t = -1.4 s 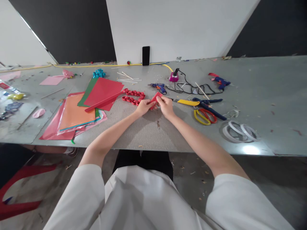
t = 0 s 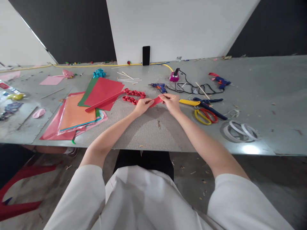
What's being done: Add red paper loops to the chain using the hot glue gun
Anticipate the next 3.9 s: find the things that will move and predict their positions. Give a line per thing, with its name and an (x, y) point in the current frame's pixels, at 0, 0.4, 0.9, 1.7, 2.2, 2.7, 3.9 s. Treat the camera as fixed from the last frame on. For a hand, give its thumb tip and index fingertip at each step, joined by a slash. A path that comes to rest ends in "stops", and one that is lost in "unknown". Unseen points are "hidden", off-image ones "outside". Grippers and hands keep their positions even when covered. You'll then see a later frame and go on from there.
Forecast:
red paper strip: (156, 100) (159, 98) (159, 98) (152, 92) (152, 92) (152, 93) (150, 94)
blue hot glue gun: (159, 87) (159, 87) (159, 87) (163, 81) (165, 78) (171, 83) (161, 91)
left hand: (154, 100)/(155, 104) (152, 100)/(151, 104) (154, 99)/(153, 104) (146, 95)/(147, 97) stops
right hand: (159, 95)/(158, 97) (165, 91)/(164, 94) (164, 91)/(163, 95) unknown

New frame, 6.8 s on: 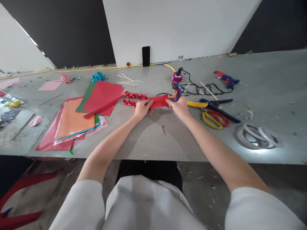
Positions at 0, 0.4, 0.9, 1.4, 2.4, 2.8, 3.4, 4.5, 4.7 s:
red paper strip: (159, 102) (157, 97) (149, 92) stops
blue hot glue gun: (177, 90) (180, 88) (166, 95) (164, 95) (163, 96) (164, 95) (166, 94) (169, 91) (170, 91)
left hand: (155, 100)/(152, 107) (152, 99)/(149, 106) (143, 96)/(141, 104) stops
right hand: (166, 100)/(169, 100) (167, 96)/(174, 98) (162, 101)/(169, 99) (163, 102)/(167, 101) (164, 102)/(166, 101) (165, 101)/(167, 100) (167, 100)/(168, 100) (171, 97)/(172, 97) (172, 97)/(173, 97)

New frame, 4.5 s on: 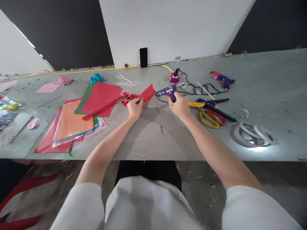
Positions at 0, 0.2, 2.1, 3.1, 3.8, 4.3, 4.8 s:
red paper strip: (147, 94) (147, 94) (157, 98) (160, 96) (158, 98) stops
blue hot glue gun: (166, 92) (168, 92) (173, 96) stops
left hand: (142, 98)/(141, 106) (142, 98)/(141, 106) (152, 102)/(149, 104) (154, 99)/(153, 99) (156, 102)/(153, 107) (156, 102)/(153, 106) (158, 103)/(155, 109)
right hand: (168, 97)/(170, 98) (169, 97)/(170, 98) (155, 105)/(158, 97) (162, 97)/(162, 97) (160, 100)/(160, 99) (163, 97)/(162, 98) (164, 95)/(163, 99)

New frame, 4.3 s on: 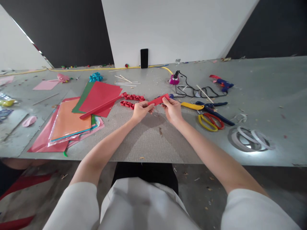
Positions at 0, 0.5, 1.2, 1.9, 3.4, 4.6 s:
red paper strip: (158, 100) (156, 101) (159, 103) (155, 100) (154, 101) (153, 107)
right hand: (163, 98)/(162, 99) (164, 96)/(162, 100) (168, 94)/(167, 96) (156, 104)/(159, 104) (160, 100)/(161, 102) (156, 103)/(160, 109)

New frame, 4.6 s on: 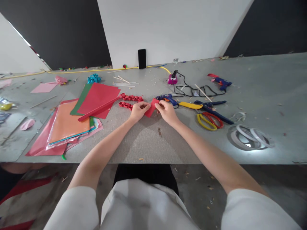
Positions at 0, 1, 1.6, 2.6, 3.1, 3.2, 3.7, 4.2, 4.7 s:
red paper strip: (152, 107) (154, 109) (157, 107) (161, 102) (160, 104) (160, 103) (160, 105) (155, 100) (157, 97)
left hand: (151, 105)/(150, 107) (154, 107)/(153, 108) (154, 108)/(153, 110) (154, 109)/(152, 111) (154, 110)/(152, 112) (153, 110)/(152, 112) (154, 111)/(151, 113) (148, 109)/(147, 111) (153, 107)/(151, 103)
right hand: (154, 103)/(158, 109) (156, 102)/(156, 104) (155, 103)/(156, 106) (158, 100)/(159, 102) (164, 96)/(164, 100) (162, 98)/(163, 100) (164, 97)/(165, 98) (155, 102)/(157, 105) (155, 102)/(157, 107)

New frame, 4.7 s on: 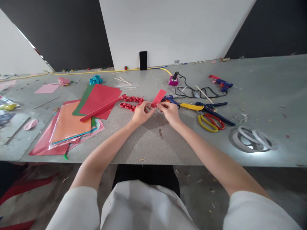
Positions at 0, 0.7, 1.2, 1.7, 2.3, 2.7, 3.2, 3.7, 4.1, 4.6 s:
red paper strip: (158, 98) (156, 102) (154, 101) (155, 102) (156, 102) (156, 103) (157, 103) (156, 103) (156, 105) (157, 106)
left hand: (155, 109)/(152, 105) (156, 110)/(153, 113) (155, 109)/(152, 112) (156, 110)/(152, 113) stops
right hand: (156, 103)/(158, 108) (157, 103)/(158, 106) (161, 101)/(159, 103) (160, 102)/(160, 104) (154, 107)/(156, 110) (163, 101)/(162, 103) (154, 108)/(156, 111) (154, 108)/(157, 112) (166, 98)/(166, 101) (159, 103)/(161, 109)

